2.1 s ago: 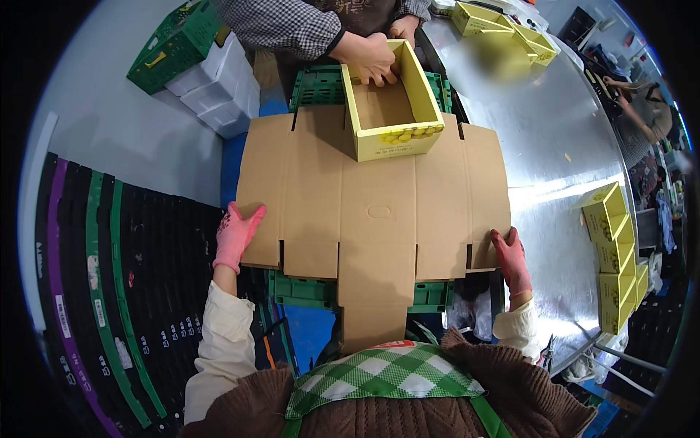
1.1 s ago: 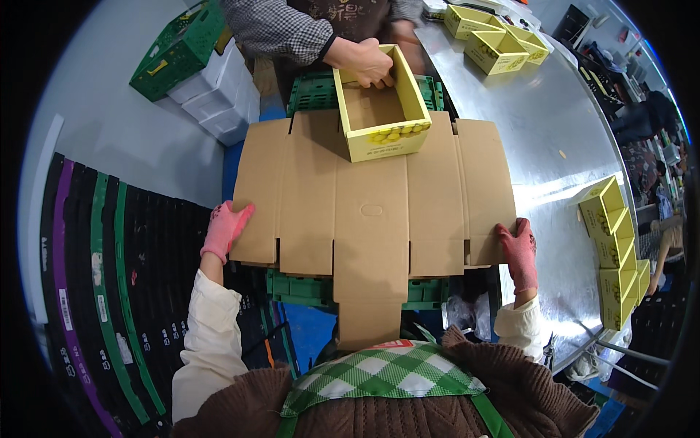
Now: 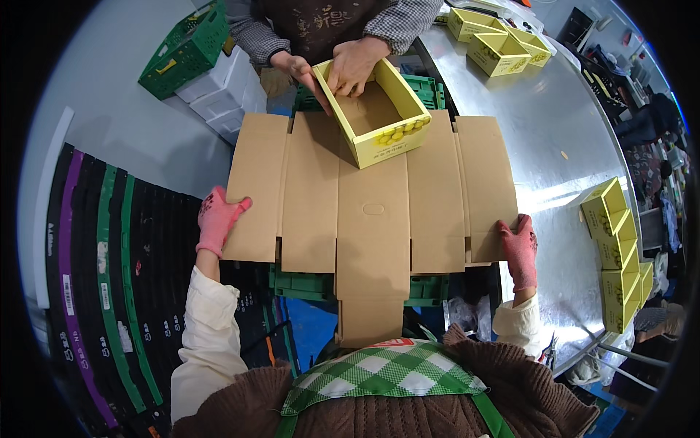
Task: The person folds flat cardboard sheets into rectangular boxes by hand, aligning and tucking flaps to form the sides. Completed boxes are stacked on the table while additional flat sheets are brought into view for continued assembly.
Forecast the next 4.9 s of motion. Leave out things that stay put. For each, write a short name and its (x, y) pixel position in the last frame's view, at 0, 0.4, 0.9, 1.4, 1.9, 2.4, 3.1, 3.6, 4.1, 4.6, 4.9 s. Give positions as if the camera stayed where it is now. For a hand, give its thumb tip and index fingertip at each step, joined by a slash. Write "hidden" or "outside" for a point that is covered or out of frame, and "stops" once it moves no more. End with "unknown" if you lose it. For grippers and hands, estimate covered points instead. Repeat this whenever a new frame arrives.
yellow and brown cardboard box blank: (373, 206) (373, 206) (371, 195) (371, 198) (371, 185) (360, 189) (361, 177) (364, 175) (363, 171) (362, 192) (358, 192)
left hand: (250, 201)/(229, 199) (257, 201)/(241, 192) (301, 204)/(289, 180) (319, 213)/(277, 198) (343, 208)/(337, 165) (325, 257)/(324, 229) (371, 233)/(342, 229) (305, 192)/(341, 184) (368, 213)/(351, 199) (390, 263)/(394, 240) (399, 268)/(404, 238)
right hand: (500, 223)/(517, 218) (500, 225)/(515, 220) (489, 222)/(501, 209) (436, 222)/(466, 208) (412, 182)/(420, 158) (416, 244)/(406, 223) (422, 276)/(402, 261) (409, 200)/(416, 164) (406, 229)/(392, 200) (408, 249)/(412, 208) (404, 248)/(411, 197)

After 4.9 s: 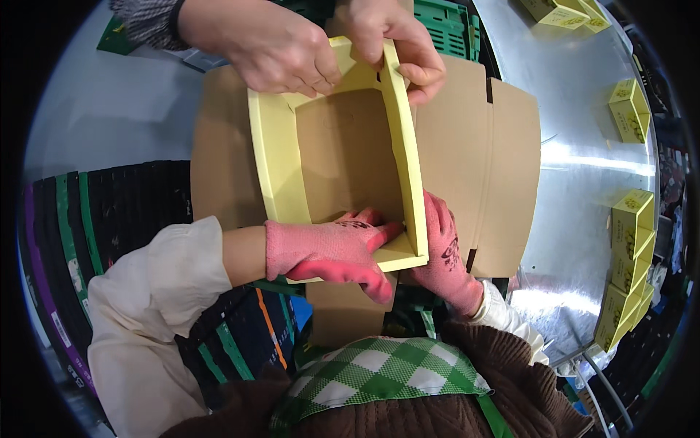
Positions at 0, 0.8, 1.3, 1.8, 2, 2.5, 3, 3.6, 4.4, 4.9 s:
yellow and brown cardboard box blank: (341, 159) (334, 152) (338, 161) (303, 163) hidden hidden hidden hidden hidden hidden
yellow and brown cardboard box blank: (366, 177) (366, 177) (366, 177) (366, 177) (366, 177) (360, 171) (362, 176) (359, 181) (353, 185) (336, 204)
left hand: (381, 301)/(397, 236) (350, 282)/(348, 252) (279, 239)/(298, 197) (275, 215)/(296, 179) (269, 216)/(260, 187) (235, 180)/(196, 170) (230, 184)/(194, 174) (217, 178)/(199, 158) (273, 186)/(246, 150) (296, 317)/(314, 273)
right hand: (396, 247)/(414, 185) (401, 291)/(378, 188) (341, 294)/(328, 252) (344, 258)/(318, 225) (385, 251)/(408, 193) (506, 220)/(518, 214) (523, 229)/(545, 224) (506, 236)/(528, 198) (444, 221)/(471, 187) (407, 269)/(382, 253)

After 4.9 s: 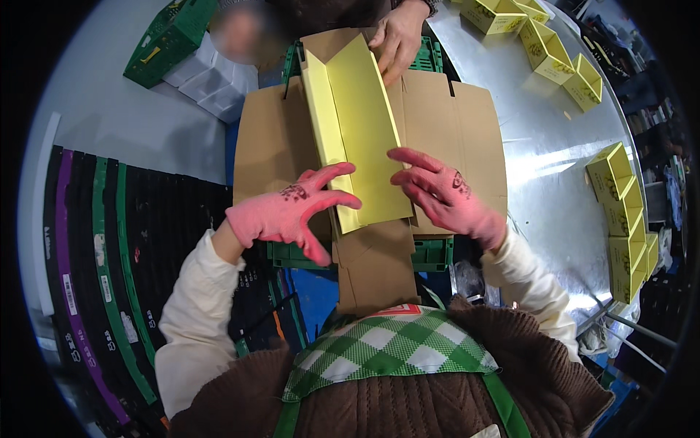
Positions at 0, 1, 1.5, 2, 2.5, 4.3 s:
yellow and brown cardboard box blank: (361, 148) (350, 125) (347, 129) (335, 116) (355, 111) (351, 124)
left hand: (332, 251)/(347, 207) (361, 191)/(348, 169) (348, 188)/(336, 179) (319, 187)/(318, 161) (351, 155)/(321, 129) (387, 210)/(392, 197)
right hand: (415, 194)/(395, 176) (374, 176)/(374, 156) (419, 257)/(393, 241) (386, 123)/(387, 104) (404, 146)/(411, 107) (408, 194)/(409, 134)

